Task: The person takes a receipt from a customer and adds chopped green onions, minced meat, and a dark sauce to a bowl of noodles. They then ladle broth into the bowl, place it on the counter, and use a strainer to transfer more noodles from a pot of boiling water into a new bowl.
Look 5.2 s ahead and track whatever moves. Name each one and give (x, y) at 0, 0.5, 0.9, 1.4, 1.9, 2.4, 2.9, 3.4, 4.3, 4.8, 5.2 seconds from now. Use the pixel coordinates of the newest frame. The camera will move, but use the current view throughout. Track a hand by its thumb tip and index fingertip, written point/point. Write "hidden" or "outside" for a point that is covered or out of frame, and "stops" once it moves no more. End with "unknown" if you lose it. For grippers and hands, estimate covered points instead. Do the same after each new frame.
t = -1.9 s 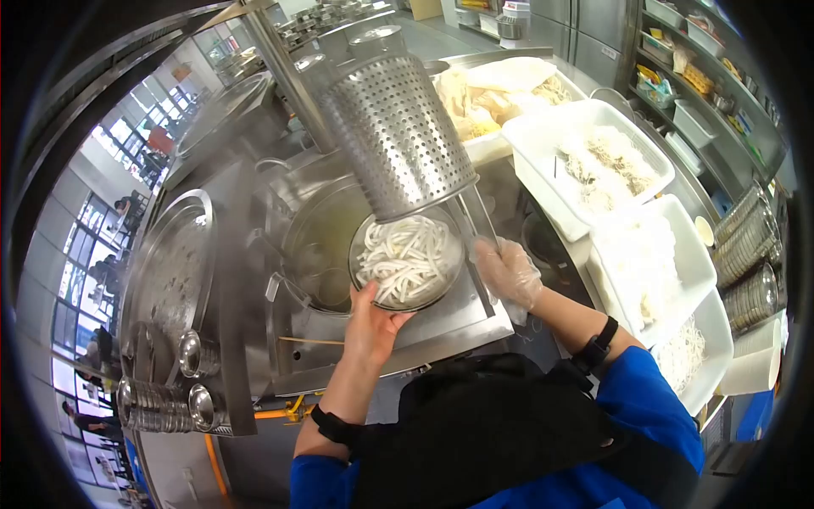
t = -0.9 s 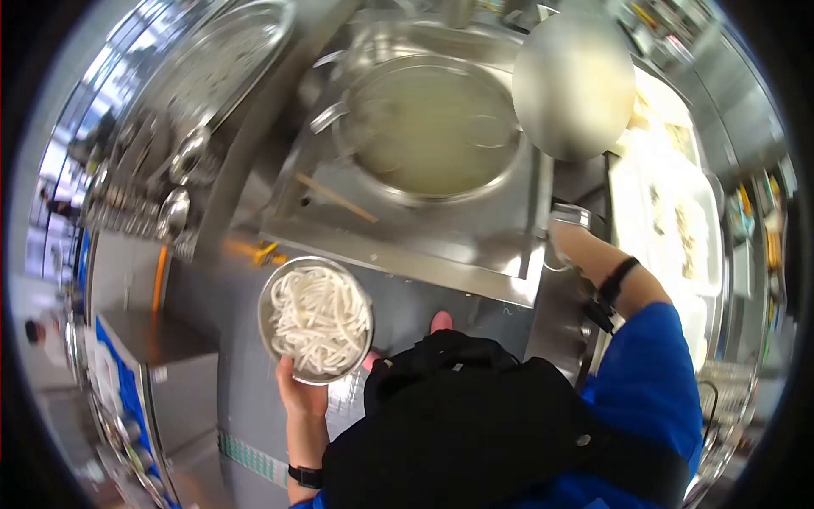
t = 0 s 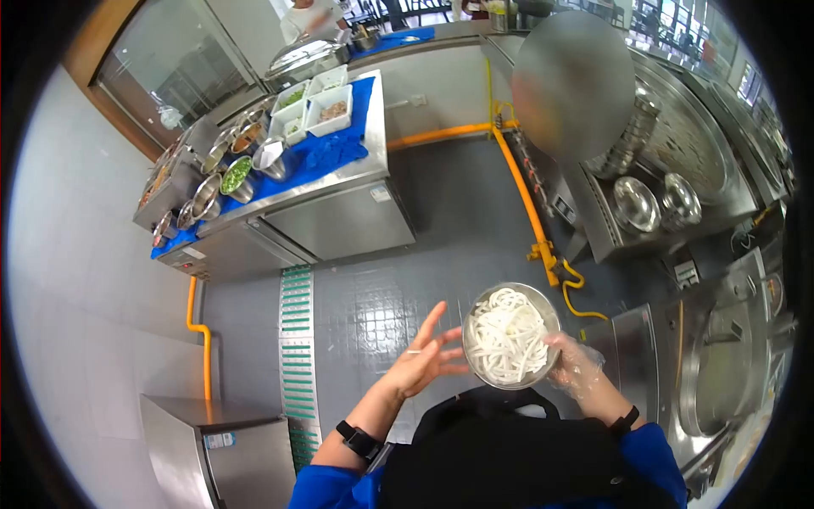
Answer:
steel bowl of noodles: (511, 336) (443, 156) (373, 107) (331, 106) (323, 105) (328, 99) (331, 92) (330, 80) (326, 103) (325, 211) (305, 250)
white paper receipts: hidden hidden hidden hidden hidden hidden outside (385, 1) (323, 20) (284, 70) (259, 114)
left hand: (441, 342)/(445, 308) (365, 255)/(360, 261) (352, 186)/(332, 165) (315, 110)/(315, 121) (319, 100)/(319, 115) (325, 97)/(325, 108) (327, 89)/(328, 100) (328, 73)/(330, 85) (327, 95)/(324, 111) (332, 212)/(328, 225) (311, 256)/(309, 259)
right hand: (544, 339)/(524, 328) (469, 149)/(452, 154) (390, 94)/(382, 103) (342, 92)/(340, 105) (358, 34)/(357, 41) (368, 24)/(365, 32) (388, 5)/(395, 11) (384, 4)/(386, 14) (334, 28)/(334, 32) (301, 74)/(305, 72) (284, 117)/(283, 113)

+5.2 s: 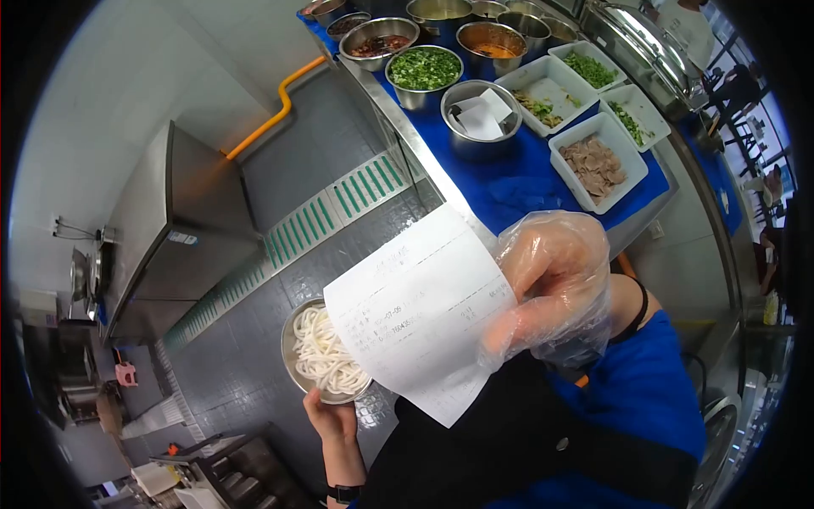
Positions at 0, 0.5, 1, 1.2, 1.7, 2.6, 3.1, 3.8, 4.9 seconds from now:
steel bowl of noodles: (328, 351) (267, 241) (256, 166) (253, 145) (281, 97) (334, 66) (314, 61) (268, 30) outside
white paper receipts: (420, 312) (289, 86) (228, 29) (214, 31) (420, 41) (474, 80) (474, 80) (474, 80) hidden
left hand: (313, 388)/(321, 362) (241, 270)/(256, 253) (228, 183)/(247, 178) (224, 159)/(246, 157) (249, 97)/(273, 102) (303, 59)/(320, 70) (286, 63)/(298, 66) (247, 32)/(259, 34) outside
right hand: (483, 345)/(508, 309) (334, 114)/(317, 81) (235, 43)/(248, 10) (224, 36)/(235, 11) (432, 48)/(449, 24) (425, 69)/(433, 63) (343, 22)/(345, 20) (273, 2)/outside outside

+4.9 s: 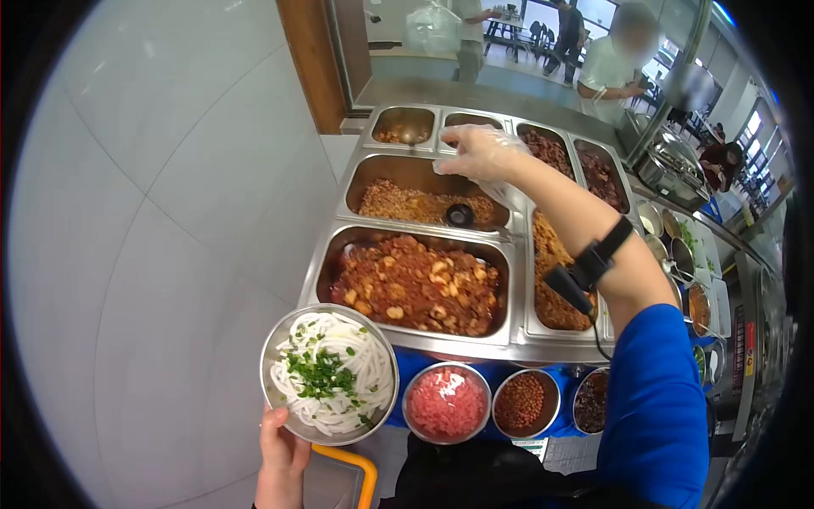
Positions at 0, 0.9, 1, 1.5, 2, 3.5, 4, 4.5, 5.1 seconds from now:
steel bowl of noodles: (329, 374) (273, 308) (273, 306) (269, 303) (266, 297) (397, 224) (394, 233) (416, 317) (644, 443)
small steel meat ladle: (413, 134) (396, 125) (397, 126) (399, 131) (414, 124) (437, 172) (441, 113) hidden hidden
left hand: (280, 410)/(293, 374) (231, 330)/(250, 313) (231, 328)/(251, 311) (226, 326)/(246, 308) (225, 321)/(245, 304) (347, 236)/(371, 232) (343, 257)/(347, 228) (357, 339)/(362, 292) (635, 465)/(633, 431)
right hand: (443, 169)/(449, 146) (403, 116)/(408, 115) (397, 123)/(402, 123) (405, 113)/(412, 117) (439, 106)/(437, 112) (553, 226)/(533, 207) (570, 117)/(550, 113) (461, 117)/(450, 127) (706, 462)/(712, 430)

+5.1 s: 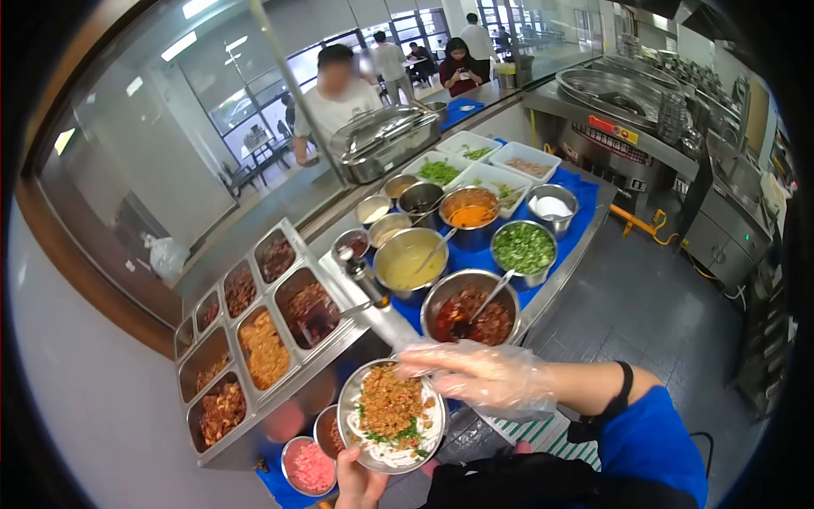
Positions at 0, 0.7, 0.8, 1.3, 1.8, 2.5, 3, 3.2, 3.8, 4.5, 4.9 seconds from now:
steel bowl of noodles: (392, 415) (504, 269) (511, 249) (518, 239) (471, 255) (448, 254) (445, 250) (442, 248) (429, 233) stops
thin steel seasoning spoon: hidden hidden hidden (415, 213) (415, 213) (394, 204) (403, 210) (402, 203) (418, 154) (383, 194) (387, 180)
left hand: (357, 449)/(370, 414) (485, 287)/(481, 276) (500, 264)/(490, 258) (531, 249)/(510, 255) (483, 269)/(462, 276) (458, 261)/(442, 276) (456, 255)/(438, 272) (453, 253)/(436, 270) (438, 246)/(422, 258) stops
right hand: (435, 390)/(407, 351) (655, 215)/(650, 213) (652, 200)/(648, 198) (581, 157)/(574, 159) (438, 195)/(428, 187) (392, 196)/(392, 200) (398, 202)/(400, 207) (400, 192)/(402, 194) (428, 134)/(425, 139) (380, 187)/(382, 190) (386, 169)/(388, 170)

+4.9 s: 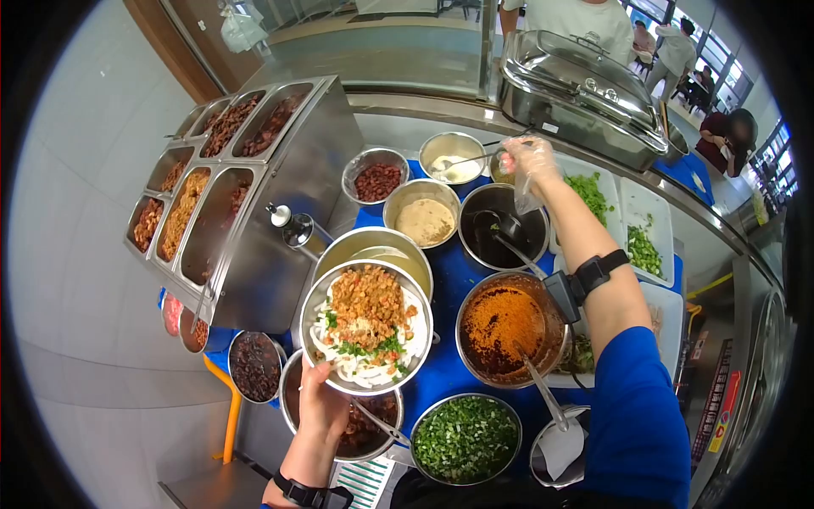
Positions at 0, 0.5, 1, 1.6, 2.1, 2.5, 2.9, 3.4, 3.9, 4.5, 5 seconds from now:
steel bowl of noodles: (366, 326) (398, 309) (404, 326) (426, 319) (399, 355) (360, 398) (470, 472) outside outside (721, 452) (750, 395)
thin steel seasoning spoon: (474, 158) (552, 171) (546, 182) (588, 178) (494, 222) (443, 266) (468, 350) hidden hidden hidden hidden
left hand: (326, 366)/(329, 330) (357, 350)/(350, 313) (363, 365)/(359, 329) (383, 357)/(378, 320) (351, 393)/(344, 356) (317, 430)/(312, 391) (409, 498)/(424, 440) outside outside (723, 452)/(724, 434) (752, 399)/(748, 384)
right hand: (503, 140)/(506, 145) (614, 165)/(602, 160) (557, 170)/(556, 176) (650, 174)/(636, 169) (523, 199)/(519, 206) (495, 245)/(491, 234) (652, 431)/(642, 409) outside unknown

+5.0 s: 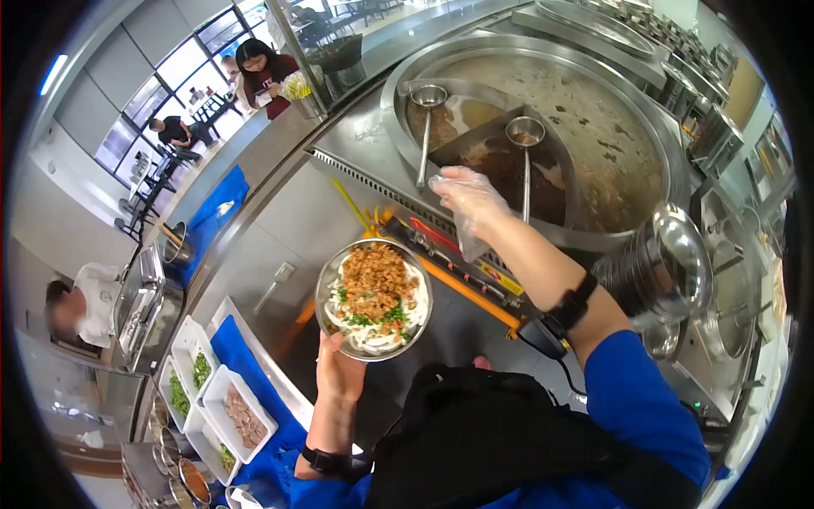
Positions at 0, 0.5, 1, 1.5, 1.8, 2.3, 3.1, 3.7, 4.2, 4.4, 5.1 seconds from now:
steel bowl of noodles: (374, 299) (326, 179) (346, 115) (370, 104) (383, 95) (375, 88) (340, 100) (241, 153) (212, 182) (210, 184) (185, 169)
long steel broth ladle: (426, 132) (417, 120) (461, 112) (471, 110) (462, 82) (452, 93) (437, 99) (418, 111) (408, 117) (396, 114) hidden
left hand: (340, 337)/(342, 304) (303, 211)/(309, 200) (326, 140)/(332, 140) (351, 127)/(354, 130) (366, 118)/(368, 123) (359, 112)/(364, 119) (325, 130)/(335, 136) (236, 179)/(238, 181) (214, 205)/(215, 206) (211, 207)/(214, 212) (221, 227)/(201, 224)
right hand: (434, 186)/(439, 175) (412, 147)/(412, 158) (472, 128)/(479, 135) (488, 129)/(496, 138) (493, 107)/(501, 113) (509, 135)/(515, 127) (510, 122)/(508, 120) (425, 128)/(430, 133) (405, 145)/(420, 147) (400, 120)/(410, 109) (200, 230)/(207, 230)

